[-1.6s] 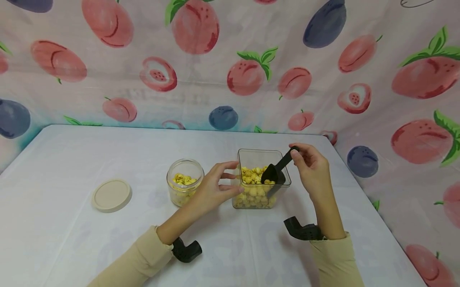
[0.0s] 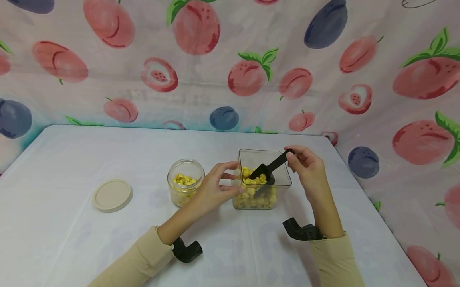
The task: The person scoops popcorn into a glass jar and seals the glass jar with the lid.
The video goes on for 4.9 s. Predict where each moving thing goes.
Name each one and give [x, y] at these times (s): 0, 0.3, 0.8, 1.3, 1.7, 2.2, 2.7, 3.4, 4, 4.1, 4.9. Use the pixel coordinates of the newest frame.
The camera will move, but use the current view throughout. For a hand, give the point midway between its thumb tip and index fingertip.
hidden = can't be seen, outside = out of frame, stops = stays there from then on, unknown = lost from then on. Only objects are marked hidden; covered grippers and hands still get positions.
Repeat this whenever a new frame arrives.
black plastic scoop: [267, 171] [262, 171] [262, 171] [260, 170] [262, 168] [265, 167] [269, 163] [270, 158] [273, 155] [273, 155] [276, 152]
right hand: [285, 152] [281, 153] [281, 153] [278, 154] [283, 152] [287, 151] [293, 150] [295, 149] [297, 148] [298, 148] [302, 147]

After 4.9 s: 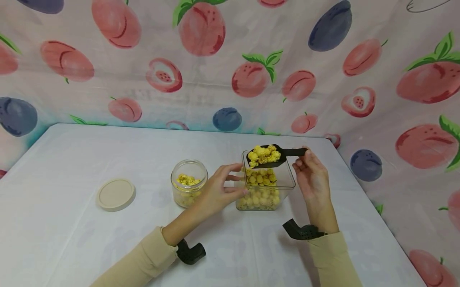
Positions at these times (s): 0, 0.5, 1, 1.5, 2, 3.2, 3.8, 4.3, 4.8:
black plastic scoop: [280, 154] [282, 151] [280, 149] [273, 149] [267, 151] [241, 157] [232, 161] stops
left hand: [247, 177] [244, 173] [235, 164] [218, 155] [200, 156] [182, 174] stops
right hand: [305, 149] [310, 146] [310, 145] [305, 145] [298, 147] [275, 152] [265, 157] [265, 157] [261, 158]

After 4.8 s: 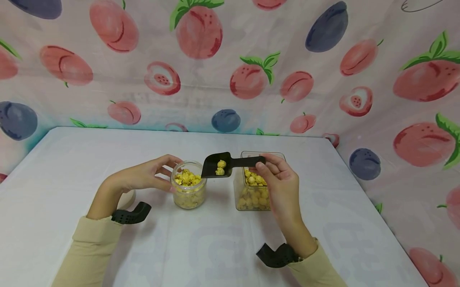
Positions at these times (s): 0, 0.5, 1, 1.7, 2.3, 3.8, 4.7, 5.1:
black plastic scoop: [228, 163] [227, 164] [232, 160] [271, 150] [285, 161] [269, 174] [267, 168] [264, 168]
left hand: [181, 176] [181, 176] [181, 176] [196, 159] [237, 171] [246, 180] stops
right hand: [260, 159] [259, 159] [267, 155] [309, 143] [307, 144] [281, 155] [285, 151] [281, 152]

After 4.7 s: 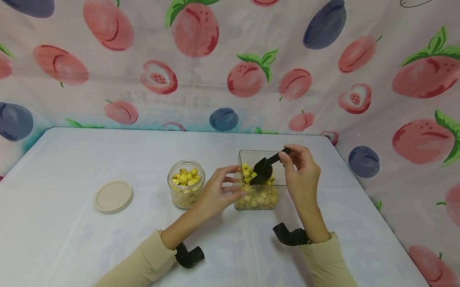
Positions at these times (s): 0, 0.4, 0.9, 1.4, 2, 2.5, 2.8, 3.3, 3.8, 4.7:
right hand: [283, 150] [279, 151] [275, 154] [286, 149] [286, 149] [293, 149] [292, 149] [289, 149] [294, 149] [294, 150]

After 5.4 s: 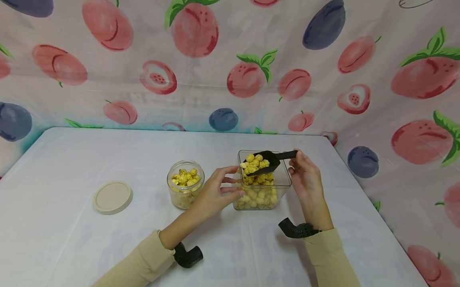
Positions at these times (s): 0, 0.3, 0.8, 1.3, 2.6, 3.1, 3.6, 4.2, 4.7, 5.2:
black plastic scoop: [272, 159] [273, 158] [273, 158] [274, 155] [262, 149] [247, 153] [235, 157] [227, 163] stops
left hand: [243, 179] [243, 179] [243, 180] [242, 180] [203, 164] [184, 169] [179, 174] stops
right hand: [297, 150] [298, 150] [299, 150] [300, 148] [298, 146] [283, 148] [272, 153] [263, 157] [259, 159] [254, 156]

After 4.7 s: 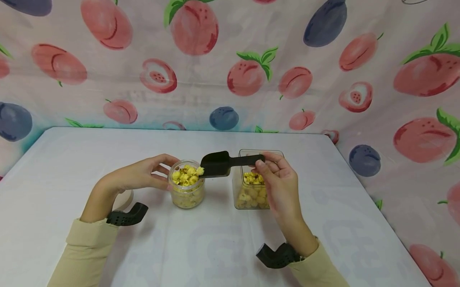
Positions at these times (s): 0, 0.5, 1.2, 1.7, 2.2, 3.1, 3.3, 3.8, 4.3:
black plastic scoop: [225, 163] [224, 161] [213, 163] [204, 165] [198, 169] [215, 163] [207, 166] [208, 166] [234, 150]
right hand: [260, 158] [254, 155] [234, 155] [227, 158] [220, 163] [235, 156] [225, 161] [227, 160] [267, 143]

